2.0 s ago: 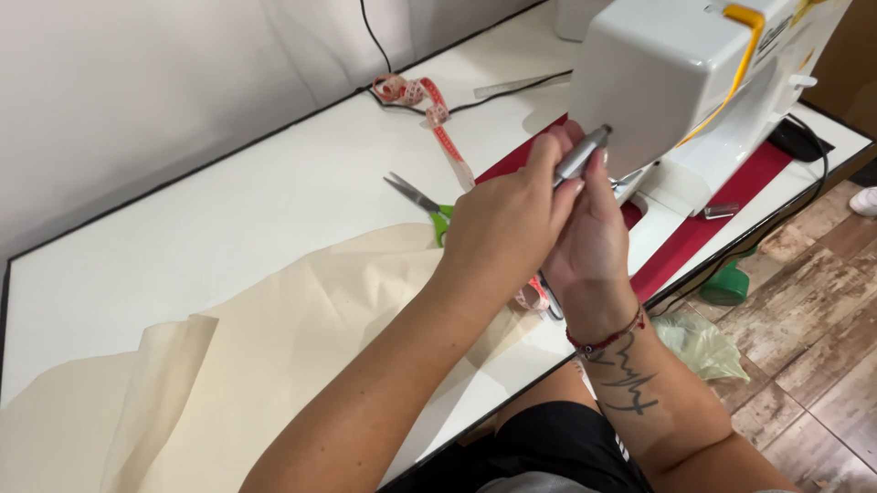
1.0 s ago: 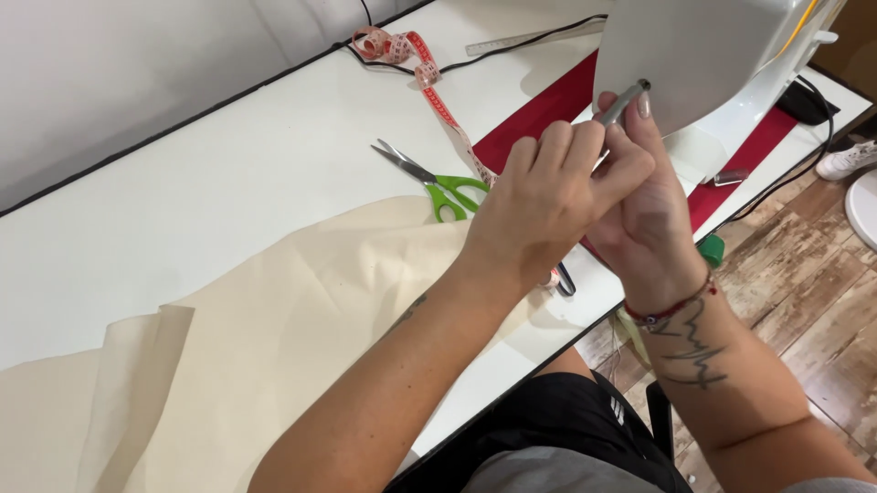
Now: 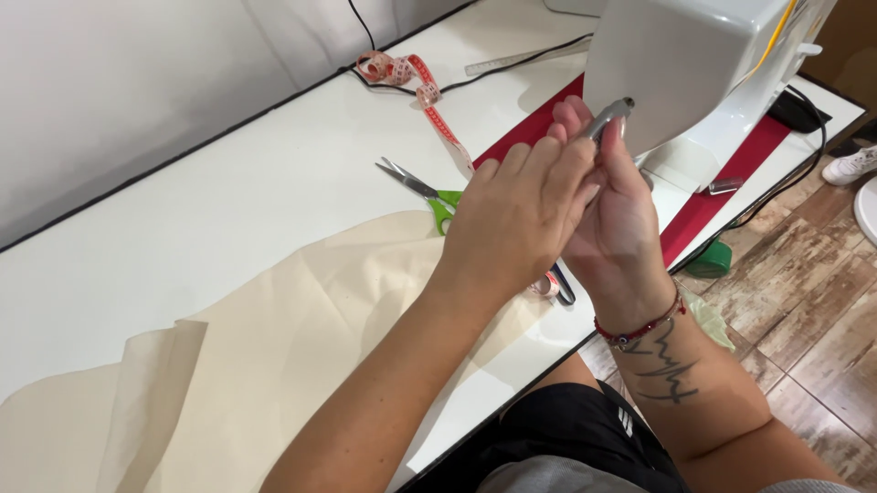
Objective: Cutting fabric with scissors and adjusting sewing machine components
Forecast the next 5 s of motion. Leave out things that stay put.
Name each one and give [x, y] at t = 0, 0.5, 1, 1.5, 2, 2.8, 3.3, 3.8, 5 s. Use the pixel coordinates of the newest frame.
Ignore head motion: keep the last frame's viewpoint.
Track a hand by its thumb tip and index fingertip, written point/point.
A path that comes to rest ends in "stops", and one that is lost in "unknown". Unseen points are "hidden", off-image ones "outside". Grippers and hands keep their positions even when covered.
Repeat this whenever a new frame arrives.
silver metal screwdriver tool: [598, 129] [597, 117] [602, 178] [586, 171] [603, 187] [592, 173] [589, 170] [586, 175] [591, 169]
left hand: [588, 179]/[582, 144] [575, 168]/[574, 165] [625, 26]/outside [626, 58]/outside [645, 52]/outside [633, 53]/outside [634, 52]/outside [635, 53]/outside [641, 43]/outside
right hand: [613, 122]/[571, 106] [606, 121]/[569, 158] [628, 160]/[593, 161] [598, 159]/[584, 172] [627, 152]/[615, 164] [621, 148]/[596, 144] [618, 141]/[593, 144] [606, 142]/[595, 153] [626, 144]/[591, 147]

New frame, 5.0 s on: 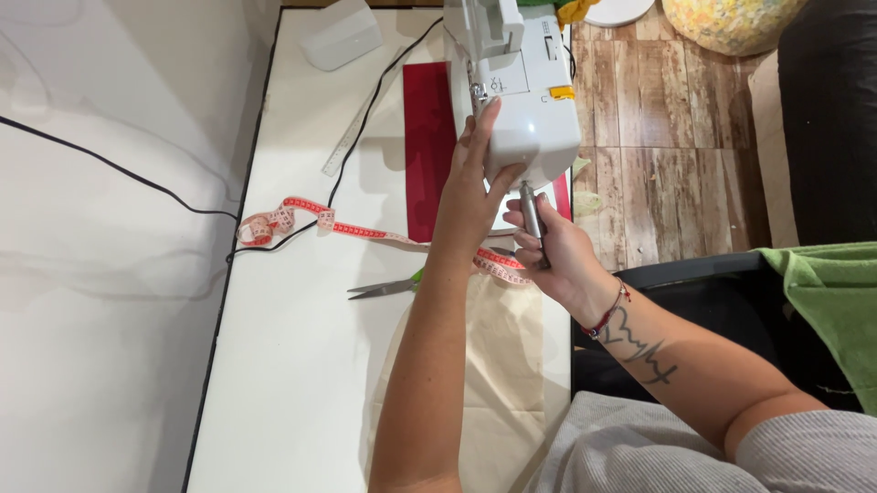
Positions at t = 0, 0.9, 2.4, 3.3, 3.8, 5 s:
silver metal screwdriver tool: [532, 220] [543, 213] [549, 213] [543, 203] [546, 198] [541, 204]
left hand: [527, 161]/[495, 99] [544, 154]/[513, 98] [539, 155]/[506, 101] [540, 155]/[505, 98] [541, 156]/[507, 98] [540, 164]/[509, 105]
right hand: [539, 194]/[516, 205] [536, 191]/[538, 205] [547, 186]/[536, 197] [546, 193]/[547, 201] [544, 192]/[552, 204] [542, 195]/[524, 205]

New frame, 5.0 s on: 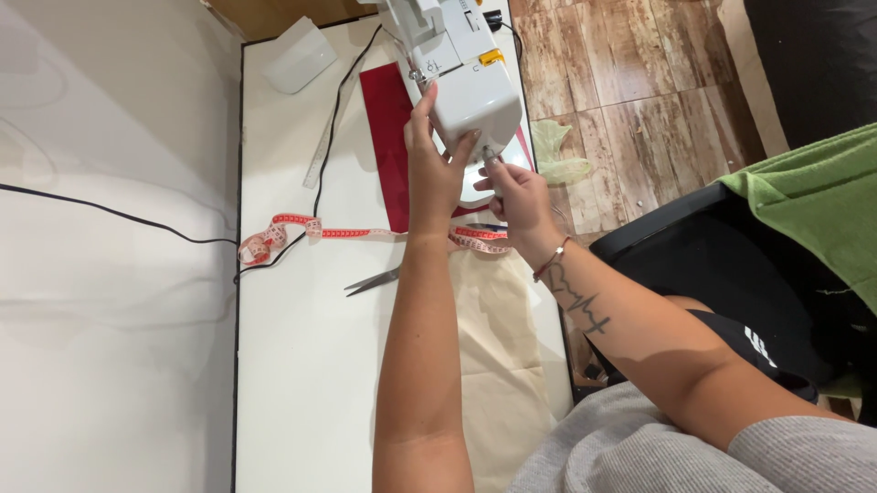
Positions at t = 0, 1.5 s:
left hand: [473, 132]/[432, 85] [450, 154]/[426, 142]

